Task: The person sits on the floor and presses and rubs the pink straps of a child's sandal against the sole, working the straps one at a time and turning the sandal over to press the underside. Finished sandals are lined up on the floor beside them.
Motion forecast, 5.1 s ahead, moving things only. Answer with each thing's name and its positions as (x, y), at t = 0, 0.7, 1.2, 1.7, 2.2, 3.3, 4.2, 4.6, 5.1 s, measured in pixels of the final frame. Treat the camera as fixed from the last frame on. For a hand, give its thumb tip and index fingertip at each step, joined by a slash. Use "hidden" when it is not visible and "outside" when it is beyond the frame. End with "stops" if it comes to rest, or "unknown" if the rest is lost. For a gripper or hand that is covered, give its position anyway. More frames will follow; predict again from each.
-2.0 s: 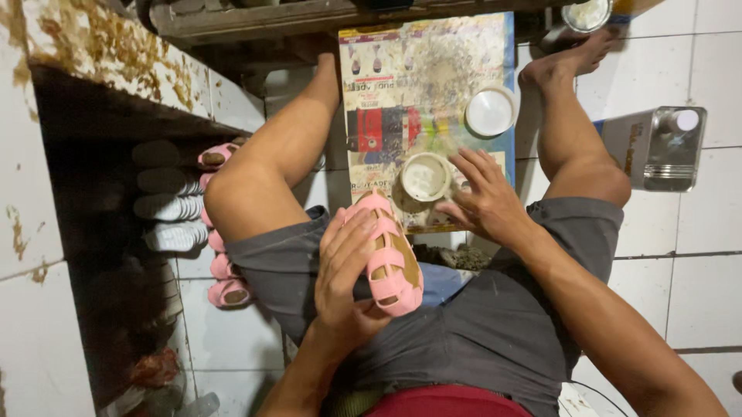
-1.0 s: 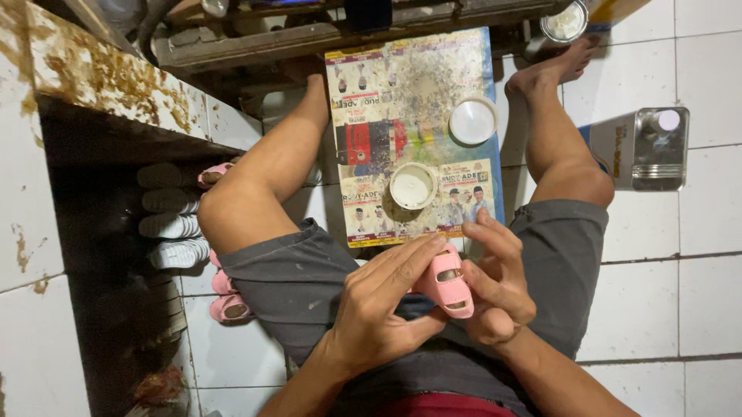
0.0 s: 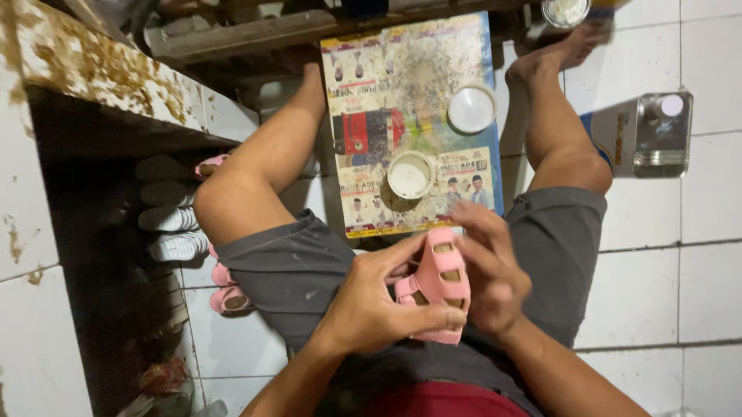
pink child's sandal: (438, 285) (410, 275) (381, 270) (435, 289) (445, 286) (438, 268) (445, 266) (447, 275) (448, 273)
left hand: (456, 320)/(452, 243) (412, 268)/(418, 225) (382, 272)/(383, 214) (445, 292)/(441, 221) (447, 272)/(449, 218) (438, 234)/(453, 225) (437, 229)/(458, 229) (439, 233)/(468, 250) (434, 234)/(467, 239)
right hand: (487, 297)/(455, 247) (452, 227)/(443, 205) (436, 220)/(427, 209) (481, 273)/(452, 223) (507, 285)/(457, 243) (509, 315)/(464, 274) (508, 327)/(464, 274) (516, 370)/(467, 310) (497, 381)/(465, 315)

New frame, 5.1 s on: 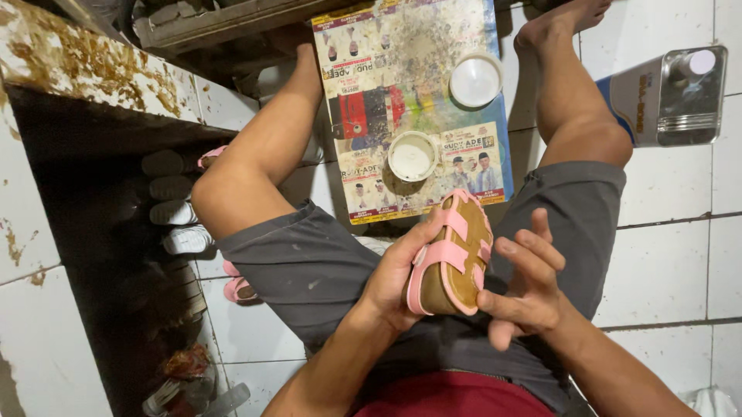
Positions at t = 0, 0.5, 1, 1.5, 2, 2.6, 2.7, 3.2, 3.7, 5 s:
pink child's sandal: (451, 255) (446, 261) (454, 264) (461, 281) (470, 292) (477, 281) (477, 280) (482, 281) (498, 291) (352, 246)
left hand: (434, 215)/(471, 219) (451, 255)/(438, 189) (457, 259)/(449, 195) (469, 280)/(454, 203) (491, 313)/(476, 216) (496, 333)/(468, 212) (495, 332)/(469, 211) (494, 338)/(482, 224) (488, 329)/(498, 250) (291, 222)/(355, 196)
right hand: (503, 365)/(469, 298) (521, 369)/(477, 291) (504, 332)/(475, 281) (522, 316)/(486, 282) (555, 334)/(505, 271) (545, 313)/(508, 251) (565, 327)/(516, 258) (583, 350)/(527, 278) (554, 326)/(519, 277) (414, 185)/(413, 149)

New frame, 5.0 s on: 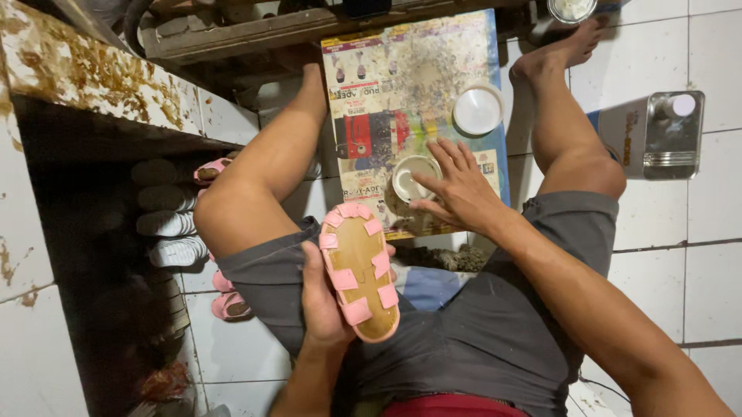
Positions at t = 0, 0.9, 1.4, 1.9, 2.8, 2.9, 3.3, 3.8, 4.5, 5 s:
pink child's sandal: (359, 271) (428, 284) (405, 282) (340, 246) outside outside outside outside hidden hidden
left hand: (299, 245)/(363, 220) (384, 226)/(434, 227) (371, 241)/(406, 221) (273, 245)/(309, 191) outside outside outside outside (370, 156)/(375, 159) (144, 215)/(204, 231)
right hand: (417, 209)/(417, 173) (449, 364)/(427, 272) (426, 352)/(407, 253) (401, 266)/(384, 204) outside outside outside (286, 90)/(294, 5) (433, 208)/(467, 143) (412, 198)/(439, 133)

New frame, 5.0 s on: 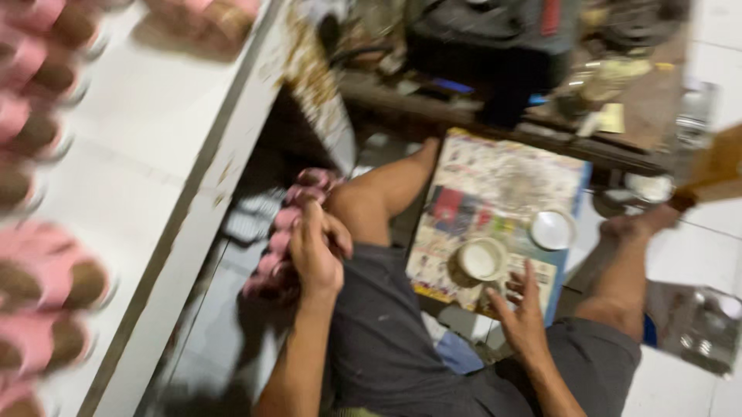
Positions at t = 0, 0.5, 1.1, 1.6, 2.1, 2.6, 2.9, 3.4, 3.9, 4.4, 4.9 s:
pink child's sandal: (267, 286) (267, 286) (264, 291) (265, 260) (448, 334) (493, 388) (496, 395) (500, 388) (492, 383) (495, 393) (497, 381)
left hand: (309, 200)/(335, 230) (286, 233)/(299, 242) (264, 249)/(262, 257) (247, 254)/(267, 225) (496, 376)/(491, 343) outside/(534, 406) outside outside outside outside (541, 415)/outside
right hand: (485, 284)/(528, 244) (500, 276)/(537, 250) (509, 279)/(539, 252) (475, 286)/(487, 251) (572, 337)/(542, 317) (575, 384)/(542, 317) outside/(570, 340) (597, 412)/(560, 346) outside/(563, 380) outside/(567, 348) outside/(564, 380)

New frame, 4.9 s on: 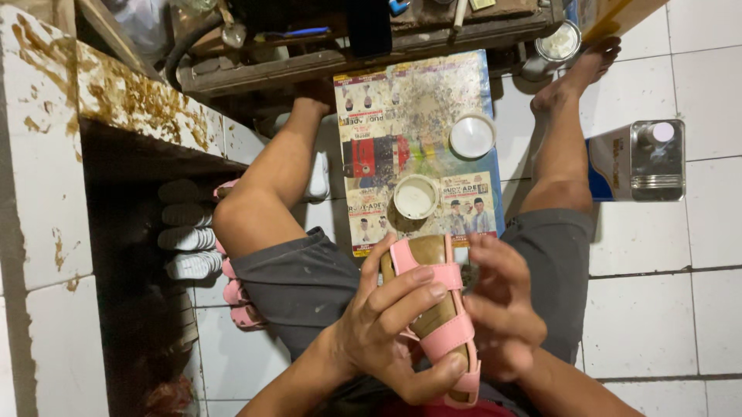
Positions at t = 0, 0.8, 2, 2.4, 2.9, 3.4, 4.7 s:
pink child's sandal: (434, 315) (429, 293) (400, 264) (366, 274) (409, 273) (423, 272) (434, 276)
left hand: (461, 339)/(461, 363) (443, 319)/(446, 321) (418, 284)/(404, 271) (387, 287)/(359, 274) (423, 293)/(424, 280) (432, 286)/(427, 256) (446, 310)/(428, 232)
right hand: (534, 359)/(464, 300) (521, 372)/(466, 304) (435, 235)/(437, 211) (428, 227)/(431, 209) (493, 317)/(437, 270) (488, 324)/(446, 273) (495, 311)/(449, 262)

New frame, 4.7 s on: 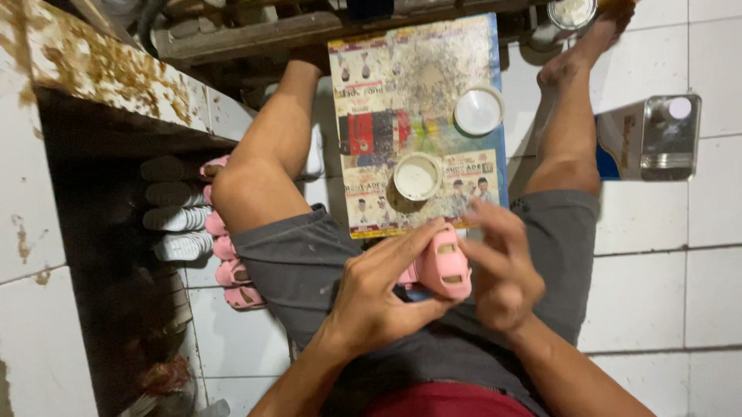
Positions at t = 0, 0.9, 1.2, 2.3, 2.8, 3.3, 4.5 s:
pink child's sandal: (442, 264) (374, 255) (423, 262) (446, 296) (448, 302) (445, 281) (438, 263)
left hand: (454, 299)/(438, 217) (399, 292)/(359, 210) (448, 309)/(412, 209) (465, 309)/(456, 238) (460, 285)/(467, 257) (448, 257)/(460, 244) (430, 223)/(451, 237)
right hand: (509, 302)/(458, 248) (435, 224)/(439, 212) (510, 306)/(450, 242) (514, 285)/(466, 234) (507, 318)/(471, 249) (522, 346)/(470, 285) (502, 358)/(463, 292)

